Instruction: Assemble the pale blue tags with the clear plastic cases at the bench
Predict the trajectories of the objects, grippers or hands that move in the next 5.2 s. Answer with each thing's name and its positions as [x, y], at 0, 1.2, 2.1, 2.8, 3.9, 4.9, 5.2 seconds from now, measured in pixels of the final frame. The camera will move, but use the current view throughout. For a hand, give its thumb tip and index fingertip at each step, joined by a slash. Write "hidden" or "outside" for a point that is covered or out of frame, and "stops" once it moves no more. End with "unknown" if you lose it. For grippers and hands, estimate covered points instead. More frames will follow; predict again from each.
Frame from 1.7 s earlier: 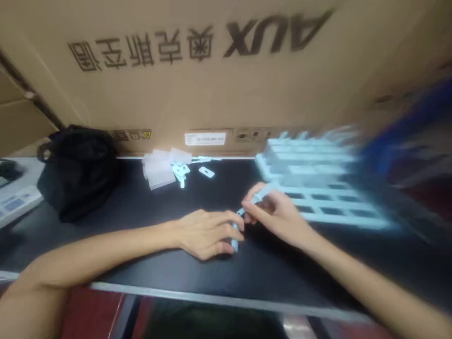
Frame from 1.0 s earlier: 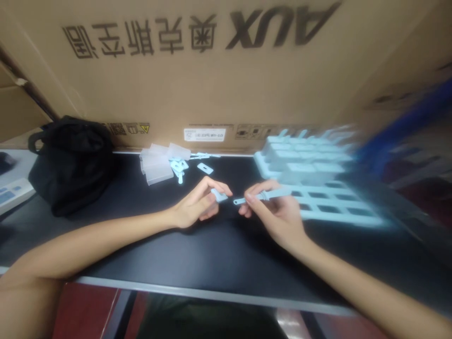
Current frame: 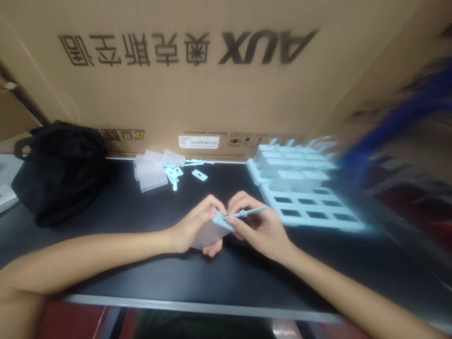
pale blue stick tag: [244, 213] [218, 210] [415, 179] hidden hidden hidden hidden
pale blue slotted cap: [222, 222] [217, 215] [404, 182] [338, 179] hidden hidden hidden
clear plastic case: [208, 234] [212, 232] [379, 188] [327, 189] hidden hidden hidden
left hand: [214, 204]/[218, 215] [220, 224]/[223, 202] [230, 246]/[239, 208] [230, 247]/[242, 240] [229, 256]/[235, 258] [191, 202]/[196, 198] [160, 187]/[158, 183]
right hand: [227, 218]/[230, 220] [202, 241]/[209, 195] [349, 175]/[409, 177] [312, 187]/[336, 176] unknown

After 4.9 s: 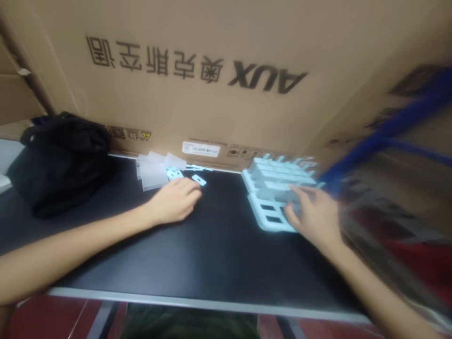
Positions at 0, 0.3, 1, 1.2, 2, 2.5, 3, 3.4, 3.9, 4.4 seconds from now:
clear plastic case: [153, 181] [162, 180] [231, 192] [243, 190] [233, 210] [229, 213] [229, 214] [227, 216] [226, 213] [235, 199]
pale blue slotted cap: [199, 180] [199, 180] [217, 220] [219, 219] [223, 221] [221, 222] [221, 222] [221, 223] [219, 221] [229, 208]
left hand: [192, 204]/[197, 201] [163, 187]/[160, 183] [229, 213]/[220, 192] [226, 234]/[217, 200] [215, 228]/[215, 209] [215, 228]/[214, 210] [217, 230]/[215, 210] [218, 229]/[216, 211] [217, 227]/[214, 211] [191, 168]/[193, 167]
right hand: [289, 203]/[292, 188] [246, 196]/[242, 185] [225, 188]/[223, 173] [239, 187]/[239, 174] [237, 211]/[220, 197] [232, 221]/[216, 202] [235, 221]/[217, 204] [236, 223]/[217, 208] [230, 222]/[213, 197] [229, 210]/[227, 180]

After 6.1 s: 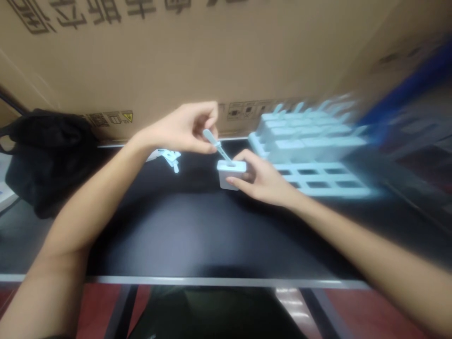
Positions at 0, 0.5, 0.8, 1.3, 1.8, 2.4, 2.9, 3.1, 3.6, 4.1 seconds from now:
clear plastic case: [230, 179] [228, 181] [241, 172] [283, 161] [285, 161] [285, 160] [291, 158] [291, 158] [291, 158] hidden
pale blue slotted cap: [232, 166] [231, 168] [246, 162] [292, 146] [289, 146] [288, 146] [293, 144] [293, 144] [293, 144] hidden
pale blue stick tag: [218, 146] [233, 159] [251, 154] [299, 139] hidden hidden hidden hidden hidden hidden
clear plastic case: hidden hidden hidden [142, 154] [142, 154] [142, 154] [142, 154] [137, 149] [151, 147] [176, 158]
pale blue slotted cap: hidden hidden hidden hidden hidden hidden hidden [179, 168] [179, 168] [191, 176]
left hand: [218, 155]/[207, 133] [228, 167]/[221, 157] [201, 167]/[203, 167] [177, 179]/[179, 181] [177, 177]/[178, 178] [176, 176]/[178, 177] [180, 179]/[184, 179] [164, 160]/[163, 153] [154, 159]/[149, 149] [179, 162]/[175, 159]
right hand: [226, 181]/[236, 170] [228, 181]/[232, 171] [248, 169]/[245, 160] [308, 159]/[307, 154] [300, 156]/[304, 151] [290, 153]/[298, 156] [281, 152]/[298, 148] [297, 129]/[306, 138] [188, 191]/[184, 175] [195, 183]/[198, 181]

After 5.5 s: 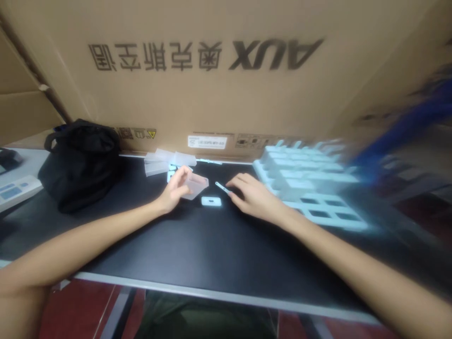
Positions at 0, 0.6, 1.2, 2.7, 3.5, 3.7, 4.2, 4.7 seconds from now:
clear plastic case: [195, 186] [206, 204] [201, 210] [198, 216] [201, 205] [210, 206] [215, 200] [217, 199]
pale blue slotted cap: [211, 201] [230, 203] [209, 218] [206, 218] [211, 205] [219, 204] [224, 198] [228, 195]
pale blue stick tag: [223, 188] [229, 184] [229, 184] [228, 200] [240, 206] [243, 210] [234, 190] [235, 184]
left hand: [192, 193]/[188, 182] [214, 217]/[216, 196] [213, 236]/[222, 209] [206, 227]/[214, 213] [210, 224]/[202, 209] [204, 213]/[208, 212] [207, 213]/[223, 208] [207, 211]/[219, 212]
right hand: [231, 194]/[226, 192] [233, 206]/[222, 197] [208, 216]/[210, 220] [234, 204]/[234, 203] [239, 207]/[240, 211] [235, 208]/[232, 213] [230, 200]/[229, 190] [234, 191]/[233, 193]

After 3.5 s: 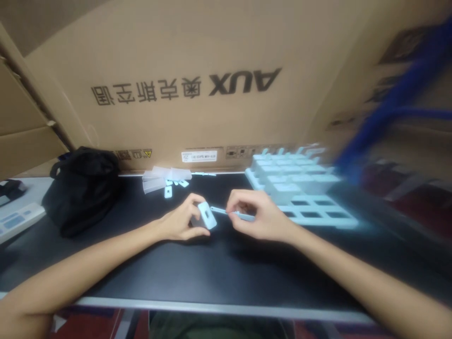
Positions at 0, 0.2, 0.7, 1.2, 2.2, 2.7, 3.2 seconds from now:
clear plastic case: [198, 217] [207, 217] [211, 210] [213, 210] [216, 214] [283, 206] [326, 193]
pale blue slotted cap: [207, 216] [214, 214] [219, 208] [222, 205] [214, 206] [285, 194] [338, 182]
pale blue stick tag: [232, 214] [234, 217] [225, 199] [226, 194] [216, 197] [292, 187] hidden
left hand: [207, 235]/[199, 221] [202, 225]/[204, 222] [204, 225]/[219, 217] [204, 223]/[216, 222] [204, 224]/[209, 226] [204, 226]/[219, 225] [204, 224]/[207, 224]
right hand: [231, 215]/[232, 218] [227, 216]/[225, 221] [222, 208]/[220, 200] [225, 200]/[225, 202] [213, 221]/[213, 194] [272, 210]/[273, 185] [319, 188]/[340, 178]

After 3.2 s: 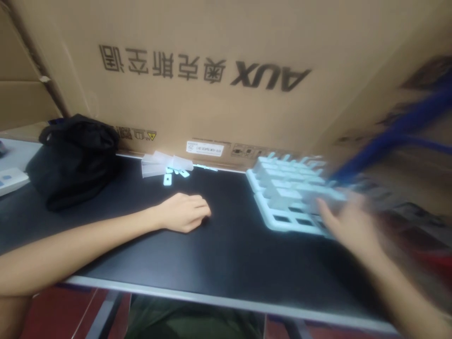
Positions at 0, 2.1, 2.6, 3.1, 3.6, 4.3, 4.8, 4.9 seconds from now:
pale blue slotted cap: [335, 195] hidden [335, 204] hidden hidden hidden hidden hidden
clear plastic case: [182, 164] [182, 164] [182, 164] [182, 164] [187, 165] [187, 167] [210, 208] [208, 222]
pale blue slotted cap: [182, 172] [182, 172] [182, 172] [182, 172] hidden hidden hidden [200, 183]
left hand: [202, 216]/[204, 217] [202, 213]/[206, 213] [203, 213]/[207, 213] [205, 213]/[208, 212] [191, 174]/[193, 164] [188, 168]/[195, 162] [209, 215]/[213, 199] [206, 231]/[210, 218]

